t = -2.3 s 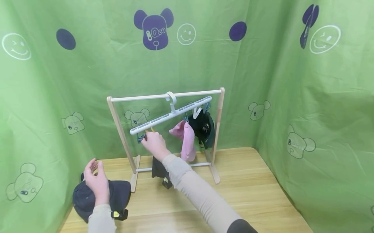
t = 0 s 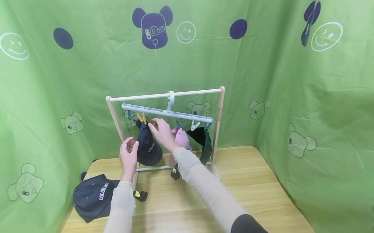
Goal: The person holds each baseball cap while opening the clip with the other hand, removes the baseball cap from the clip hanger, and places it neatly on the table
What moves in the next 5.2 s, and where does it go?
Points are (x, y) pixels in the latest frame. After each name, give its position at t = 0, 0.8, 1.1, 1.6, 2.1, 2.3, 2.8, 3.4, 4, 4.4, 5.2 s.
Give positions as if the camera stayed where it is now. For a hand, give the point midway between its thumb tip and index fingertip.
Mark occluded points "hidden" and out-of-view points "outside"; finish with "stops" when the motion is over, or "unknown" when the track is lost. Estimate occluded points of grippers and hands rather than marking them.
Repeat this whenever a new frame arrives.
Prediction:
navy baseball cap: (149, 148) (148, 150) (148, 151) (150, 154) (151, 156) (151, 156) (148, 160) (146, 162) (149, 165) (149, 165) (149, 168)
left hand: (145, 139) (150, 143) (150, 145) (150, 147) (150, 150) (150, 150) (147, 150) (146, 149) (150, 150) (151, 152) (151, 154)
right hand: (160, 122) (156, 118) (154, 118) (153, 121) (149, 119) (149, 119) (149, 121) (153, 124) (156, 126) stops

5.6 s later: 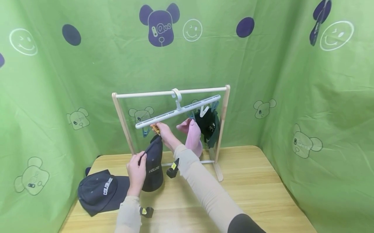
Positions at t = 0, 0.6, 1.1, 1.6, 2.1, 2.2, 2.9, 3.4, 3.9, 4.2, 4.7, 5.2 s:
navy baseball cap: (153, 166) (153, 170) (151, 171) (149, 173) (146, 175) (146, 175) (144, 176) (143, 178) (141, 181) (139, 183) (133, 186) (133, 186)
left hand: (155, 153) (154, 154) (150, 157) (146, 160) (143, 162) (143, 163) (140, 165) (138, 168) (134, 172) (132, 174) (127, 178) (125, 179)

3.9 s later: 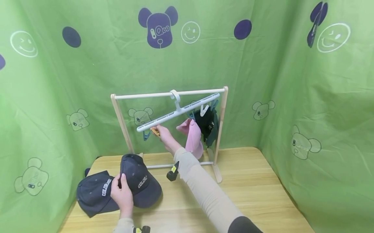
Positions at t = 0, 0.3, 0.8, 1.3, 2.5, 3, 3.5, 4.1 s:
navy baseball cap: (140, 181) (138, 183) (131, 187) stops
left hand: (133, 173) (131, 175) (126, 178) (124, 179) (125, 185) (125, 186) (125, 188) (123, 193)

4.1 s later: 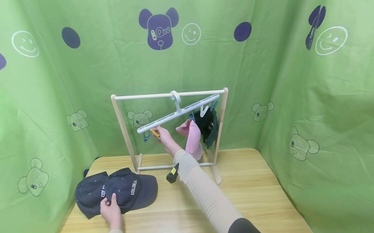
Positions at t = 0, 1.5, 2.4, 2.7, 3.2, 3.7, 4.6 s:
pale blue clip hanger: (178, 113) (177, 114) (175, 115) (175, 115) (167, 113) stops
left hand: (122, 194) (111, 188) (127, 174) (131, 171) (136, 168) (143, 163) (160, 154)
right hand: (163, 128) (160, 128) (162, 125) (162, 125) (167, 125) (173, 125) (194, 122)

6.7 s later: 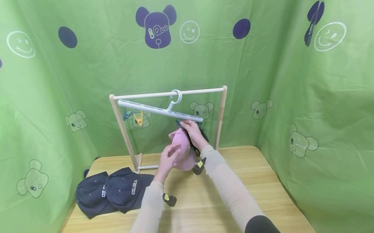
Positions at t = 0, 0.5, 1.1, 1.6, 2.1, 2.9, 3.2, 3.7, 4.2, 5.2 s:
pink baseball cap: (182, 150) (182, 151) (181, 153) (180, 154) (181, 155) (181, 155) (181, 157) (182, 159) (183, 159) (180, 168)
left hand: (189, 147) (188, 148) (187, 149) (185, 149) (185, 150) (187, 151) (188, 152) (187, 154) (188, 154) (184, 155)

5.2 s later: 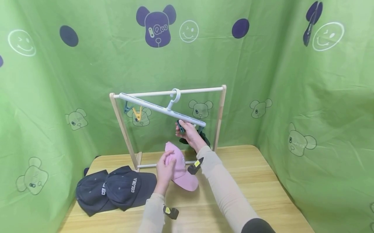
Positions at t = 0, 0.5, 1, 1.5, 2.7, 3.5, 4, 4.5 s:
pink baseball cap: (179, 166) (175, 166) (171, 167) (166, 168) (161, 172) (158, 175) (157, 177) (157, 179)
left hand: (183, 154) (178, 155) (175, 155) (171, 157) (163, 162) (158, 168) (157, 173) (156, 176)

